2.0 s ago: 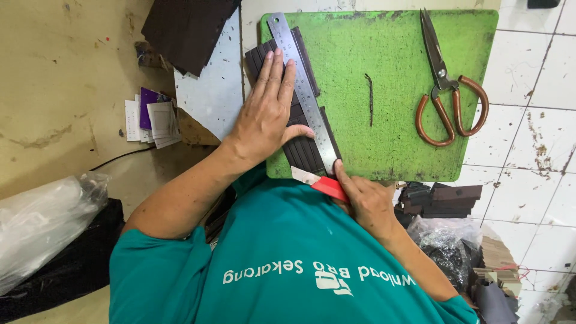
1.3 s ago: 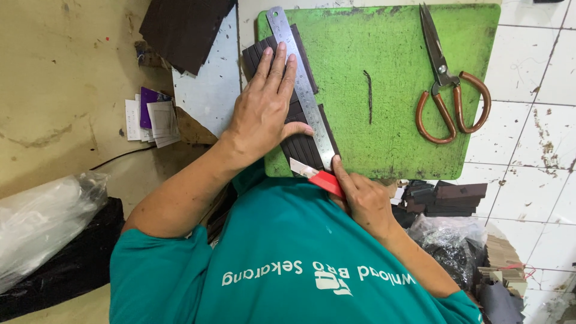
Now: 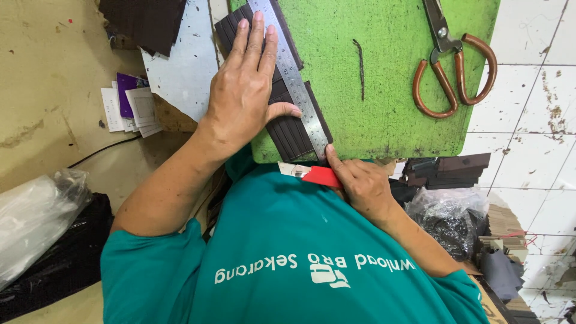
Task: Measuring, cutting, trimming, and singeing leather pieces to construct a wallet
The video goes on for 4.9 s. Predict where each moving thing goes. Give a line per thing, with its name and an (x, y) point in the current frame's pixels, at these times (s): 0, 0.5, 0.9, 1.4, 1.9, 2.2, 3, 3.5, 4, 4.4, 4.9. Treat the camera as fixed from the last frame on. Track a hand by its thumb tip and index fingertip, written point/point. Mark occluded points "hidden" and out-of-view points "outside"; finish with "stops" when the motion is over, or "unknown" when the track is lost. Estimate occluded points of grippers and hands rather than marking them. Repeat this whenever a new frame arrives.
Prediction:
steel ruler: (297, 86) (293, 80) stops
red utility knife: (320, 176) (319, 175) (319, 174) (319, 174) (359, 152) (342, 75) (283, 24) (318, 106) (305, 45) (281, 20) (317, 103)
dark brown leather wallet panel with card slots: (279, 88) (279, 84) (278, 82) (279, 83) (283, 87) (286, 93) (285, 139) stops
left hand: (302, 116)/(272, 29) (303, 116)/(272, 29) (305, 116)/(272, 30) (307, 120)/(272, 30) (315, 113)/(274, 27) (316, 114)/(275, 30) (309, 110)/(274, 25) (310, 113)/(275, 29) (309, 112)/(276, 31) (305, 115)/(270, 33) (312, 115)/(277, 31)
right hand: (326, 181)/(329, 148) (323, 180)/(330, 147) (333, 173)/(330, 147) (344, 168)/(330, 147) (345, 167)/(359, 129) (344, 113)/(354, 68) (301, 73)/(287, 19) (343, 154)/(322, 111) (326, 90)/(312, 44) (313, 69)/(285, 19) (343, 151)/(322, 109)

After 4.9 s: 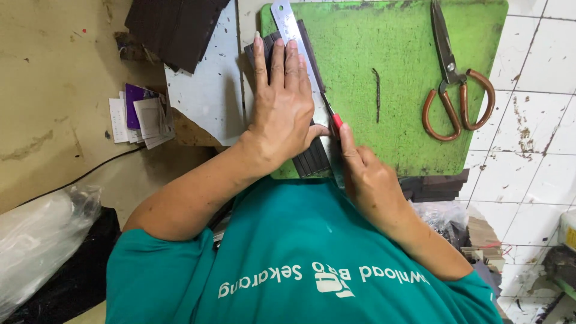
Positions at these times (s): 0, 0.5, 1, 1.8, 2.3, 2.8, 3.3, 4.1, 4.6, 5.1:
steel ruler: (317, 99) (317, 103) (317, 105) (318, 103) (318, 109) (318, 105) (318, 105) (316, 104) (319, 111) (324, 119)
red utility knife: (338, 123) (353, 88) (314, 51) (348, 117) (319, 57) (321, 68) (367, 130) (347, 139) (346, 151) (363, 191)
dark brown leather wallet panel with card slots: (310, 158) (309, 158) (307, 157) (310, 157) (309, 161) (310, 158) (312, 158) (314, 137) (267, 65) (266, 62)
left hand: (332, 134)/(306, 56) (330, 133)/(304, 54) (325, 132)/(302, 59) (332, 134)/(305, 57) (326, 136)/(302, 60) (320, 129)/(306, 58) (334, 133)/(304, 72) (338, 153)/(310, 75) (336, 150)/(311, 78) (337, 148)/(313, 74)
right hand: (360, 168)/(346, 130) (362, 130)/(364, 91) (331, 95)/(317, 52) (364, 156)/(352, 118) (333, 101)/(324, 62) (317, 127)/(326, 66) (370, 162)/(379, 130) (350, 172)/(355, 140) (360, 194)/(355, 156) (371, 232)/(372, 196)

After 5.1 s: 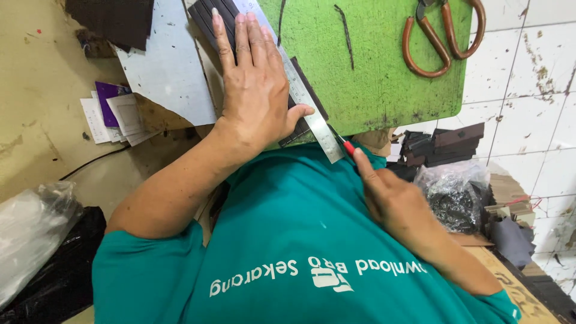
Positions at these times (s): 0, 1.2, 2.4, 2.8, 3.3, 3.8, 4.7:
steel ruler: (292, 75) (290, 74) (285, 66) (289, 71) (280, 61) (351, 20) (357, 34)
red utility knife: (350, 149) (344, 145) (311, 86) (340, 136) (337, 127) (404, 111) (361, 82)
dark brown leather wallet panel with card slots: (212, 20) (212, 21) (214, 22) (211, 21) (257, 74) (262, 65) (234, 15)
left hand: (314, 107)/(267, 24) (314, 109)/(268, 28) (312, 112)/(267, 29) (316, 110)/(269, 29) (269, 76)/(199, 46) (259, 70)/(227, 65) (211, 10)/outside
right hand: (367, 193)/(360, 153) (361, 186)/(352, 151) (336, 130)/(317, 85) (361, 177)/(345, 140) (323, 156)/(338, 120) (386, 130)/(413, 98) (430, 43)/outside

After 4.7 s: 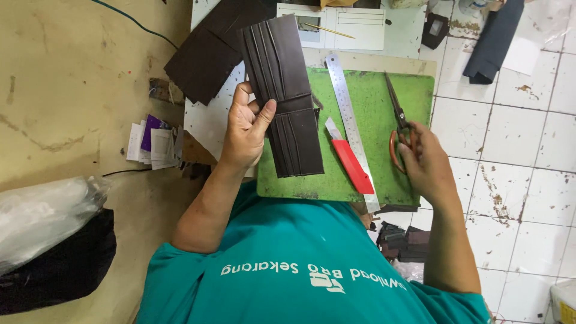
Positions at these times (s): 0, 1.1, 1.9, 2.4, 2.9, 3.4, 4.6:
dark brown leather wallet panel with card slots: (284, 103) (299, 114) (301, 116) (303, 119) (308, 129) (316, 135) (325, 145)
large scissors with brown handles: (402, 126) (339, 180) (340, 181) (339, 183) (335, 191) (342, 188) (353, 187)
left hand: (273, 97)/(265, 84) (284, 115)/(275, 98) (282, 120)/(274, 104) (287, 121)/(279, 102) (295, 120)/(291, 101) (299, 130)/(294, 113) (315, 142)/(313, 125)
right hand: (398, 149)/(408, 123) (323, 184)/(330, 186) (324, 183)/(327, 184) (322, 185)/(327, 185) (322, 206)/(319, 201) (329, 191)/(325, 191) (334, 177)/(330, 170)

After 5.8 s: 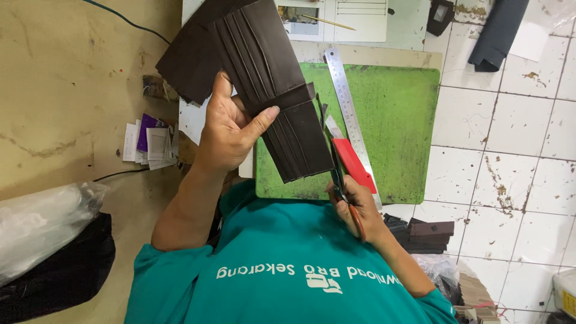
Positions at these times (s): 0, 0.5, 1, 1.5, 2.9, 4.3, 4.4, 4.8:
red utility knife: (351, 161) (351, 161) (351, 161) (351, 161) (351, 161) (387, 186) (388, 192) (383, 194)
dark brown leather wallet panel with card slots: (278, 100) (279, 100) (288, 109) (290, 114) (297, 122) (256, 139) stops
large scissors with brown handles: (337, 178) (338, 181) (338, 182) (337, 184) (341, 186) (399, 114) stops
left hand: (276, 106)/(256, 71) (279, 106)/(257, 68) (290, 110)/(268, 70) (293, 122)/(273, 84) (297, 126)/(279, 87) (339, 83)/(341, 81) (313, 99)/(310, 81) (276, 139)/(269, 111)
right hand: (338, 200)/(326, 192) (340, 197)/(325, 194) (342, 197)/(323, 190) (336, 192)/(327, 194) (336, 189)/(328, 194) (370, 187)/(391, 195) (374, 192)/(390, 202) (365, 199)/(386, 198)

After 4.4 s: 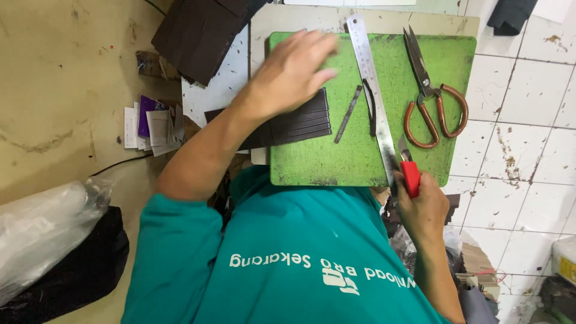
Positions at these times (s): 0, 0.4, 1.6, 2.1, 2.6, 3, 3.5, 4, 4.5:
steel ruler: (376, 101) (375, 103) (304, 125) (317, 78) (353, 150) (336, 160) (340, 155) (339, 154) (328, 160)
red utility knife: (410, 176) (405, 177) (346, 204) (384, 186) (368, 226) (358, 235) (355, 229) (354, 229) (352, 233)
left hand: (335, 78)/(333, 57) (292, 123)/(285, 92) (300, 133)/(311, 96) (287, 139)/(279, 124) (308, 123)/(309, 103) (312, 118)/(314, 100) (315, 115)/(319, 104) (315, 113)/(317, 103) (312, 111)/(315, 98)
right hand: (396, 177)/(413, 186) (385, 183)/(408, 183) (340, 208)/(345, 179) (353, 186)/(373, 161) (359, 228)/(372, 197) (349, 234)/(354, 209) (348, 229)/(350, 204) stops

